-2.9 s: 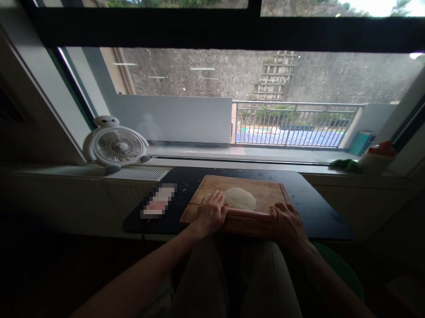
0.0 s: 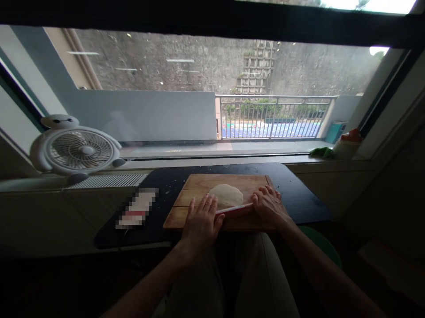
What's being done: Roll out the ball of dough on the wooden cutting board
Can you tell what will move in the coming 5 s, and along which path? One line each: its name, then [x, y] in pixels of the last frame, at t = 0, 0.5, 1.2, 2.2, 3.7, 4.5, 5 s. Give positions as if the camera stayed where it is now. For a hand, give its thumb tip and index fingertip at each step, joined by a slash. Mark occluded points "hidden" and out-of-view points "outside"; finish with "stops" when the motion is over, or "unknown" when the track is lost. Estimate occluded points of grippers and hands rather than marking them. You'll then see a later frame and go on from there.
wooden rolling pin with red label: [233, 210] [232, 211] [231, 207] [231, 202] [222, 213] [222, 200] [223, 219]
left hand: [222, 216]/[219, 199] [219, 205]/[218, 194] [217, 194]/[215, 186] [221, 182]/[218, 179] [209, 205]/[209, 199] [215, 200]/[212, 198] [214, 242]/[216, 224]
right hand: [256, 196]/[254, 198] [252, 199]/[250, 198] [249, 195]/[249, 197] [247, 194]/[248, 196] [238, 201]/[238, 199] [235, 180]/[236, 182] [229, 184]/[227, 183]

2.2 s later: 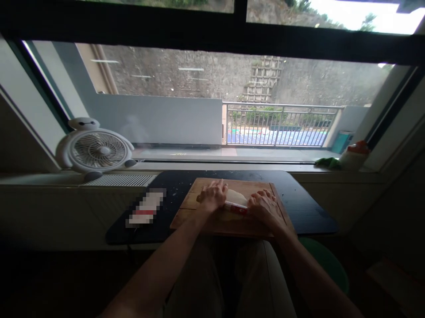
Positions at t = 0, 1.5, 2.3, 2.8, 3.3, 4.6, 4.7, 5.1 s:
wooden rolling pin with red label: [235, 207] [227, 217] [227, 204] [228, 223] [233, 228] [243, 230] [249, 227] [245, 230]
left hand: [226, 187]/[223, 183] [215, 209]/[214, 202] [221, 204]/[217, 201] [219, 245]/[221, 227] [230, 261]/[233, 234] [245, 279]/[249, 253] [248, 281]/[253, 255] [247, 280]/[253, 257]
right hand: [252, 199]/[253, 202] [243, 206]/[242, 204] [240, 185]/[241, 187] [235, 189]/[232, 188] [240, 192]/[236, 191] [241, 192]/[237, 187] [249, 193]/[245, 189] [232, 187]/[231, 182]

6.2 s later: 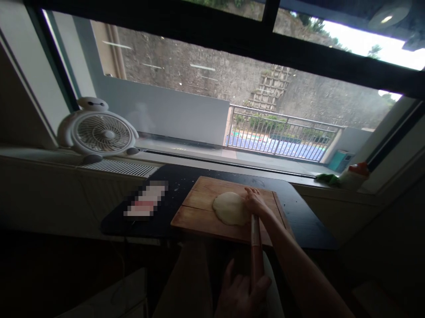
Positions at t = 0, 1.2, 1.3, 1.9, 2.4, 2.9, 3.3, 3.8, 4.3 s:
wooden rolling pin with red label: [256, 238] [256, 243] [248, 239] [235, 238] [233, 217] [229, 216] [230, 216] [277, 227] [284, 239]
left hand: [263, 303]/[267, 283] [246, 305]/[255, 290] [234, 291]/[247, 273] [227, 264]/[237, 243] [211, 238]/[213, 227] [210, 237]/[214, 233] [211, 234]/[215, 230] [233, 192]/[233, 191] [231, 198]/[230, 192]
right hand: [248, 198]/[246, 188] [258, 205]/[253, 195] [253, 201]/[247, 193] [255, 199]/[248, 190] [261, 215]/[260, 217] [250, 219]/[254, 222] [251, 216]/[254, 220] [312, 251]/[299, 232] [319, 262]/[304, 245]

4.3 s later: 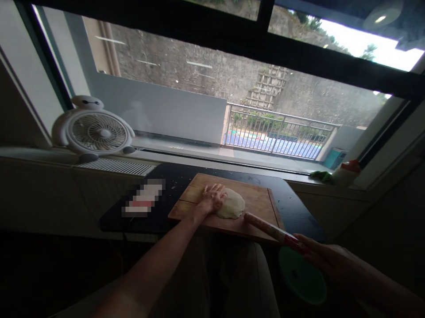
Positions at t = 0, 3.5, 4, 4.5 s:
wooden rolling pin with red label: [276, 232] hidden [254, 235] [246, 231]

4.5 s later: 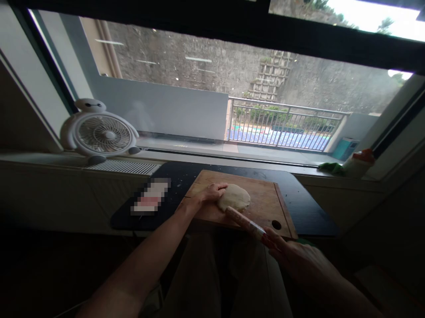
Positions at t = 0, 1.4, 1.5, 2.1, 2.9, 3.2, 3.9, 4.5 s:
wooden rolling pin with red label: [253, 228] [220, 196] [220, 195] [220, 193] [222, 193] [217, 206] [219, 217] [222, 229]
right hand: [278, 253]/[266, 232] [240, 186]/[241, 181] [240, 186]/[242, 181] [247, 176]/[246, 173] [249, 177]/[247, 171] [249, 190]/[246, 181] [242, 190]/[238, 181] [229, 187]/[227, 179]

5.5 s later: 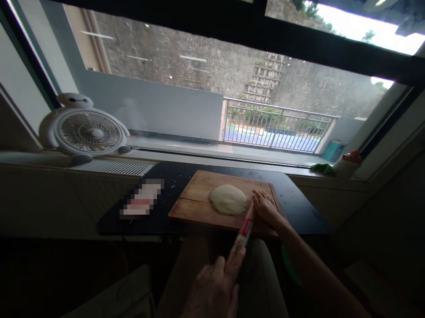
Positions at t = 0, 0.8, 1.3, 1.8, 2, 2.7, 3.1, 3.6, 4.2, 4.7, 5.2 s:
wooden rolling pin with red label: [243, 233] [238, 235] [228, 232] [220, 230] [218, 229] [204, 222] [212, 233] [210, 225] [200, 209] [210, 211] [213, 202]
left hand: [230, 287]/[241, 248] [225, 280]/[234, 244] [216, 271]/[222, 238] [207, 258]/[210, 233] [202, 255]/[208, 231] [188, 239]/[186, 221] [198, 251]/[199, 234] [194, 247]/[195, 229] [183, 220]/[184, 209] [199, 209]/[200, 199] [211, 192]/[209, 195]
right hand: [253, 196]/[251, 190] [248, 194]/[247, 188] [235, 188]/[237, 184] [227, 186]/[229, 179] [229, 189]/[230, 182] [224, 190]/[223, 184] [238, 203]/[234, 195] [224, 192]/[225, 184] [224, 183]/[223, 181] [229, 208]/[232, 197] [227, 193]/[229, 188]

